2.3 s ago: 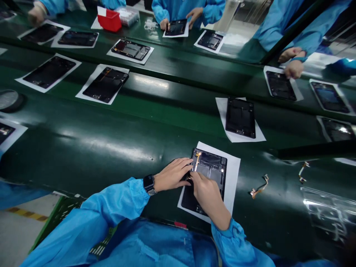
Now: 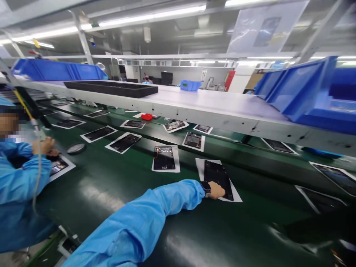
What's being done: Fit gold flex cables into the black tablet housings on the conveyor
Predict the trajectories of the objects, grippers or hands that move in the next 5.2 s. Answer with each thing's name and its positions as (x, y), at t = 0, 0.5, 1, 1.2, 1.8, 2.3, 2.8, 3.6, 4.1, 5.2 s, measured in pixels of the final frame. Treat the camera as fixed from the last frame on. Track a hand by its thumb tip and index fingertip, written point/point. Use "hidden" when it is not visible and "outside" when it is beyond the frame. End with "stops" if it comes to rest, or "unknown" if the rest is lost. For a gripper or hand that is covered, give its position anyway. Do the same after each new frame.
black tablet housing on white sheet: hidden (213, 204) (193, 258) (192, 258) (192, 258) (190, 254) (189, 254) (192, 249) (192, 250) (193, 252)
gold flex cable: hidden hidden outside (197, 235) (188, 218) stops

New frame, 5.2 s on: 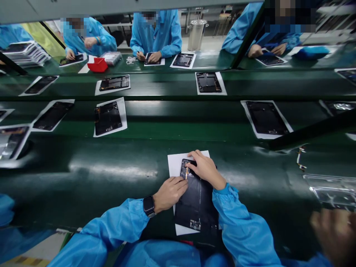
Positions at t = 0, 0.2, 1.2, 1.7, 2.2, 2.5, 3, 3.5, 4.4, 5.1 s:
black tablet housing on white sheet: (196, 197) (196, 197) hidden hidden (191, 190) (191, 197) (189, 195) (190, 194) (190, 196) (197, 200)
gold flex cable: (187, 173) (187, 173) hidden hidden (179, 180) (180, 177) (177, 175) (177, 175) (178, 175) (184, 186)

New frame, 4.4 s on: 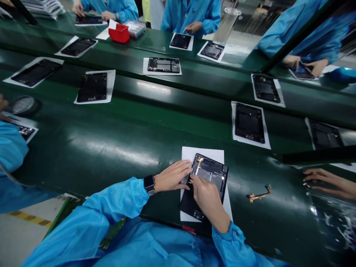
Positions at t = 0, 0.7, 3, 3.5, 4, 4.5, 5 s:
black tablet housing on white sheet: (204, 188) (225, 202) (167, 97) stops
black tablet housing on white sheet: (249, 122) (249, 122) (243, 118) (252, 145) (285, 245) stops
gold flex cable: (198, 167) (210, 182) (157, 87) stops
gold flex cable: (260, 195) (265, 195) hidden hidden (229, 183) (213, 172) (201, 163)
left hand: (189, 190)/(195, 170) (212, 157)/(207, 157) (228, 134)/(228, 133) unknown
right hand: (194, 181)/(190, 181) (251, 198)/(250, 198) unknown

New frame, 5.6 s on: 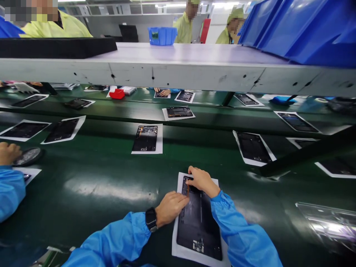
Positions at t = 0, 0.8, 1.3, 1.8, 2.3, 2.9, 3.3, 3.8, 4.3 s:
black tablet housing on white sheet: (199, 218) (200, 202) (208, 193) (208, 193) (216, 197) (204, 203) (191, 200) (182, 200) (182, 198)
left hand: (185, 203)/(188, 202) (186, 204)/(188, 203) (187, 206)/(188, 205) (187, 205)/(188, 204) (190, 208)/(189, 201) (185, 213)/(189, 203) (180, 218)/(185, 210) (181, 224)/(184, 211) (181, 225)/(185, 211)
right hand: (188, 183)/(189, 175) (189, 182)/(190, 175) (189, 181)/(190, 175) (188, 182)/(191, 175) (191, 177)/(192, 173) (203, 202)/(201, 202) (192, 207)/(188, 207) (188, 207)/(184, 207) (189, 209)/(184, 207)

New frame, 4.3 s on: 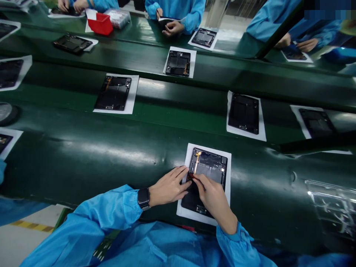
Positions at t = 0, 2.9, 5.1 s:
black tablet housing on white sheet: (205, 183) (226, 104) (222, 186)
gold flex cable: hidden (274, 186) (218, 170)
left hand: (187, 193)/(191, 181) (213, 125)/(218, 123) (205, 180)/(217, 183)
right hand: (197, 180)/(192, 178) (255, 197)/(251, 193) (227, 162)/(224, 163)

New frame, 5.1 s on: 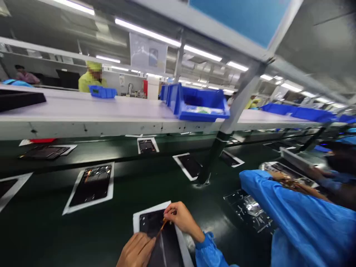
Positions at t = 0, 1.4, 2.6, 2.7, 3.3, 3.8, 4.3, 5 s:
black tablet housing on white sheet: (163, 241) (160, 261) (163, 260) (159, 259) (159, 230) (162, 258) stops
gold flex cable: (162, 227) (147, 228) (149, 233) (146, 230) (152, 234) (148, 233) stops
left hand: (148, 245)/(158, 241) (144, 249)/(147, 244) (145, 251)/(149, 248) (146, 252)/(150, 249) (151, 259)/(151, 253) (146, 256)/(150, 252) (147, 256)/(150, 252) (149, 256)/(150, 247)
right hand: (166, 214)/(165, 217) (146, 220)/(148, 213) (147, 220)/(150, 214) (148, 220)/(150, 214) (149, 220)/(154, 216) (147, 221)/(152, 213) (147, 221)/(152, 212) (149, 217)/(153, 211)

